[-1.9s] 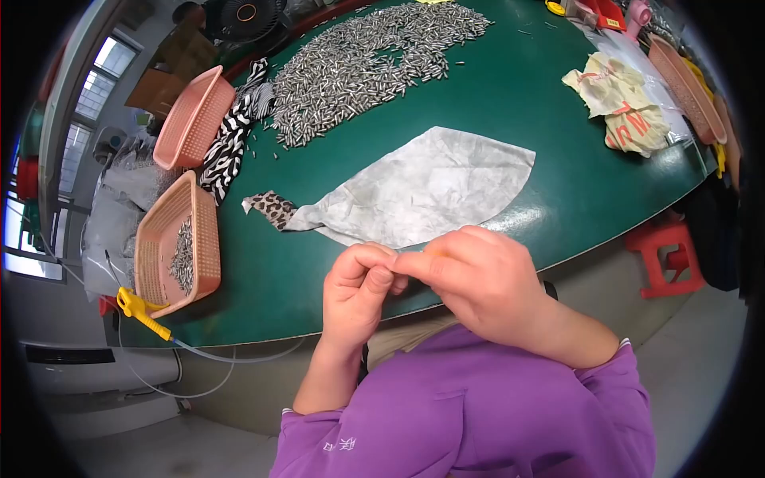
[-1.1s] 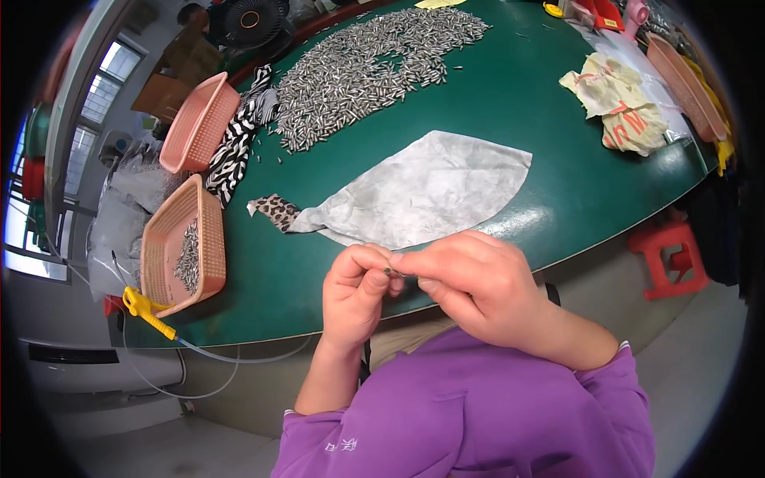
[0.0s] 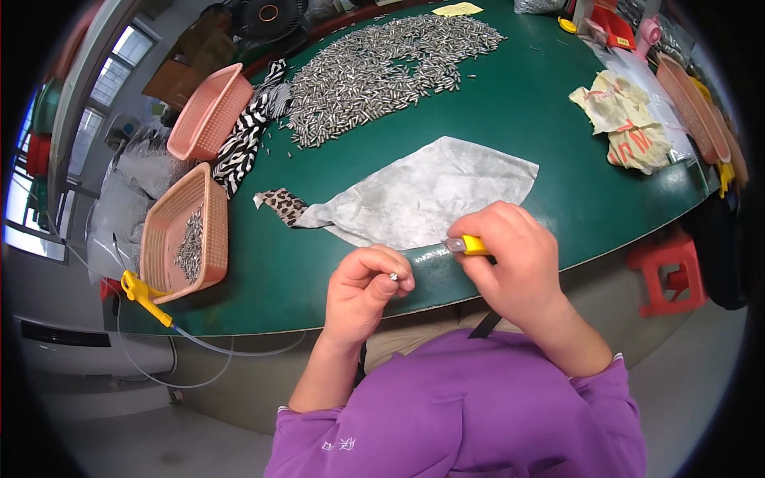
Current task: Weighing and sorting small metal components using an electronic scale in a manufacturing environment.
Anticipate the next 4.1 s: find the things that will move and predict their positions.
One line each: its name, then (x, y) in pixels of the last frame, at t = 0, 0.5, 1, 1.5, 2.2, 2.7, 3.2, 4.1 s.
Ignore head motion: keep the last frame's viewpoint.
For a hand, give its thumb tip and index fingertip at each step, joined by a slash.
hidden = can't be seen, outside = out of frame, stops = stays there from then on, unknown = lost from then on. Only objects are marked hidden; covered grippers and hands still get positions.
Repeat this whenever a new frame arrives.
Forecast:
small metal pin: (393, 277) (404, 262) hidden hidden hidden hidden hidden hidden
yellow utility knife: (478, 245) (508, 222) (503, 226) (499, 193) hidden hidden hidden hidden
peach plastic mesh basket: (184, 234) (184, 234) (184, 234) (184, 234) (185, 240) (211, 245) (206, 250) (211, 245)
batch of small metal pins: (190, 246) (190, 246) (190, 246) (190, 246) (190, 246) (207, 256) (204, 266) (235, 265)
left hand: (391, 281)/(398, 276) (397, 263)/(403, 265) (182, 248)/(156, 245) (191, 290)/(186, 292) (200, 286)/(191, 292) (190, 302)/(178, 304) stops
right hand: (464, 248)/(463, 229) (487, 214)/(498, 183) (501, 209)/(499, 187) (519, 188)/(503, 161) (234, 280)/(198, 272) (222, 251)/(193, 227) (220, 276)/(217, 262) (209, 265)/(200, 259)

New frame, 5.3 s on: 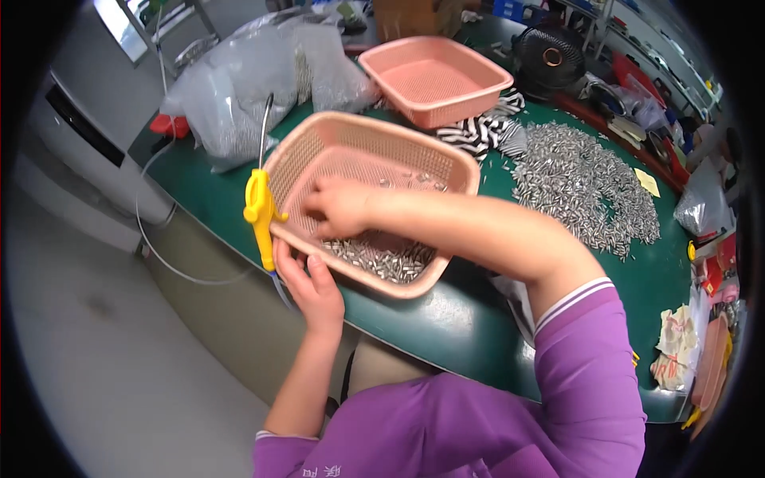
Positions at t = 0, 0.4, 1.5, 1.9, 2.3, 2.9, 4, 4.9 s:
peach plastic mesh basket: (368, 203) (357, 202) (401, 200) (485, 227) (571, 276) (570, 266) (494, 316) (266, 333)
batch of small metal pins: (380, 257) (394, 268) (468, 261) (541, 298) (594, 345) (594, 334) (595, 299) (303, 313)
yellow air blow gun: (259, 213) (259, 213) (214, 197) (228, 126) (416, 59) (524, 61) stops
left hand: (309, 259)/(282, 236) (306, 261)/(281, 240) (233, 242)/(230, 228) (238, 187)/(243, 169) (379, 70)/(372, 69) (342, 192)/(323, 160) outside/(405, 424) (345, 440)/(323, 415)
right hand: (318, 231)/(310, 215) (378, 274)/(379, 273) (508, 235)/(505, 222) (599, 288)/(594, 259) (639, 359)/(642, 327) (643, 346)/(641, 315) (622, 221)/(594, 204) (242, 191)/(250, 197)

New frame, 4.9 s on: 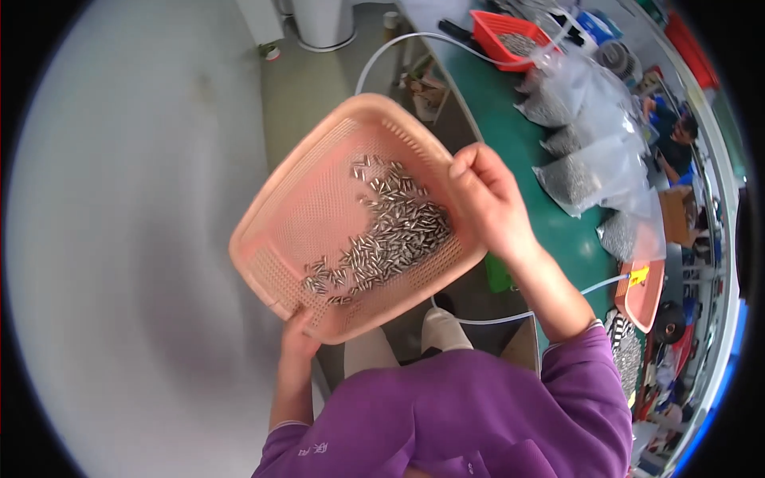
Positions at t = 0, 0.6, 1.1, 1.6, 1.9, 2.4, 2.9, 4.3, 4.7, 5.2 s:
peach plastic mesh basket: (359, 219) (266, 134) (302, 84) (321, 40) outside outside outside outside (566, 16) (608, 52)
batch of small metal pins: (392, 237) (249, 199) (276, 120) (272, 14) outside outside outside outside outside (601, 26)
left hand: (307, 310)/(311, 283) (237, 248)/(249, 227) (247, 149)/(243, 141) (265, 76)/(268, 76) (281, 10)/(284, 13) outside outside outside outside (579, 21)/(578, 21)
right hand: (454, 170)/(453, 176) (342, 44)/(345, 52) (315, 67)/(331, 48) (275, 20)/(275, 15) outside outside outside outside outside (597, 24)/(598, 25)

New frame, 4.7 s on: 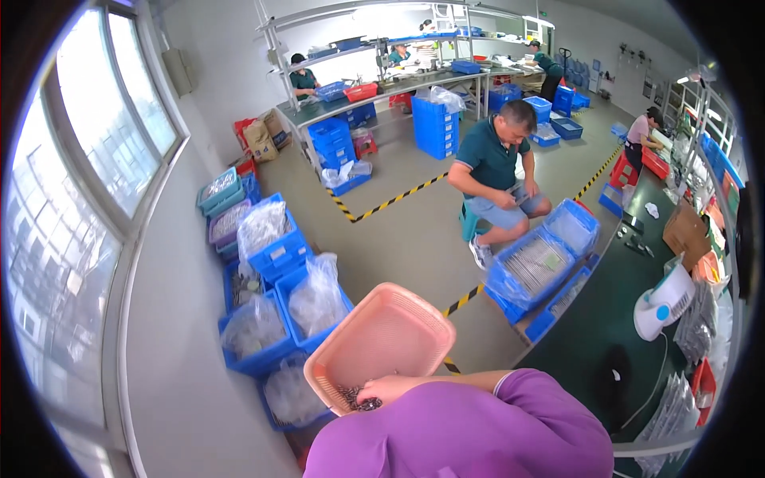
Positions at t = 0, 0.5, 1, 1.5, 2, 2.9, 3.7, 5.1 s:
peach plastic mesh basket: (380, 348) (390, 237) (339, 180) (382, 119) (392, 112) (478, 90) (499, 74) (479, 72)
batch of small metal pins: (359, 398) (364, 246) (340, 198) (376, 130) (389, 122) (469, 93) (492, 76) (483, 74)
left hand: (341, 428)/(335, 425) (326, 295)/(322, 296) (338, 208)/(335, 212) (369, 135)/(370, 137) (385, 126)/(383, 126) (461, 93)/(461, 95) (487, 76)/(487, 77) (486, 77)/(488, 79)
right hand: (374, 415)/(360, 403) (374, 259)/(367, 255) (413, 202)/(411, 203) (420, 186)/(420, 188) (437, 164)/(438, 168) (494, 113)/(496, 116) (510, 76)/(511, 78) (488, 68)/(487, 69)

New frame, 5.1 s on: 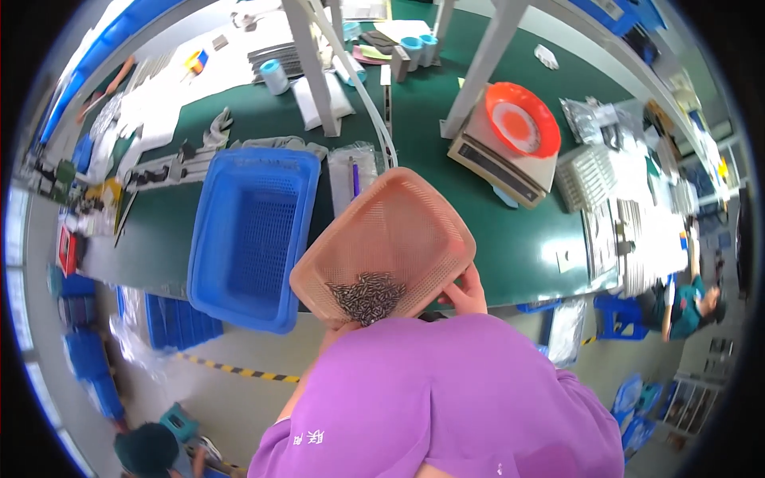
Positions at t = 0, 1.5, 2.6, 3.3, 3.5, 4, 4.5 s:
peach plastic mesh basket: (384, 251) (190, 291) (193, 281) (189, 295) (187, 305) (199, 316) (205, 319)
batch of small metal pins: (368, 296) (232, 316) (230, 307) (232, 319) (233, 326) (245, 337) (253, 340)
purple pen: (355, 180) (355, 184) (348, 119) (336, 58) (333, 56) (327, 50) (317, 26)
left hand: (357, 324)/(359, 334) (252, 352)/(254, 341) (253, 341)/(264, 334) (220, 332)/(222, 327) (205, 335)/(209, 331) (251, 359)/(260, 354) (261, 372)/(273, 365)
right hand: (444, 280)/(458, 254) (362, 203)/(377, 188) (346, 125)/(348, 131) (330, 73)/(329, 73) (313, 72)/(316, 67) (317, 43)/(313, 46) (333, 19)/(317, 34)

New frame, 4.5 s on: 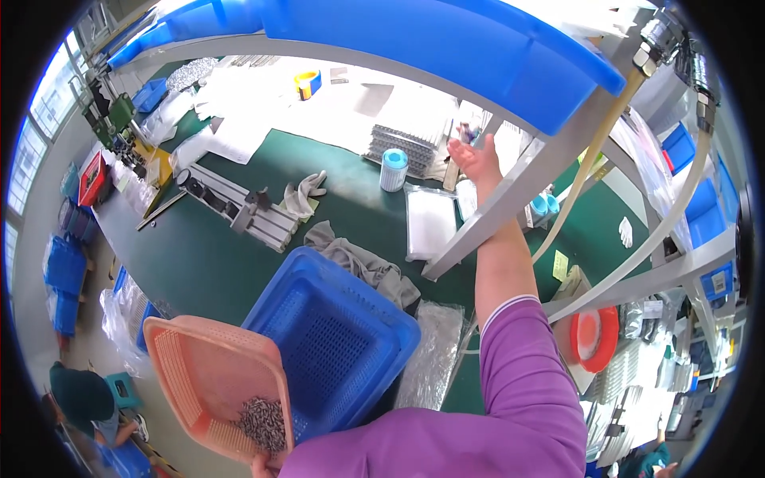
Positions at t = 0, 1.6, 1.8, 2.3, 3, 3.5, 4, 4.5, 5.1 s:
peach plastic mesh basket: (220, 387) (455, 451) (449, 447) (433, 414) (440, 407) stops
batch of small metal pins: (263, 423) (437, 474) (434, 461) (407, 423) (426, 432) (440, 439) stops
electronic scale: (577, 335) (577, 335) (577, 335) (577, 335) (573, 342) (577, 363) (541, 388) (533, 388) (549, 418)
red plastic bowl: (593, 336) (593, 336) (593, 336) (593, 336) (593, 331) (594, 355) (551, 382) (549, 376) (569, 409)
left hand: (255, 445)/(269, 442) (400, 464)/(397, 460) (404, 451)/(409, 443) (388, 429)/(395, 423) (521, 391)/(505, 382) (520, 378)/(494, 369) (479, 416)/(471, 391) (502, 410)/(482, 384) (525, 382)/(525, 372)
right hand: (485, 136)/(461, 141) (467, 452)/(466, 436) (463, 443)/(460, 423) (541, 418)/(538, 408) (574, 364)/(559, 358) (559, 392)/(549, 381) (521, 436)/(509, 423) (574, 358)/(559, 361) (552, 437)/(531, 436)

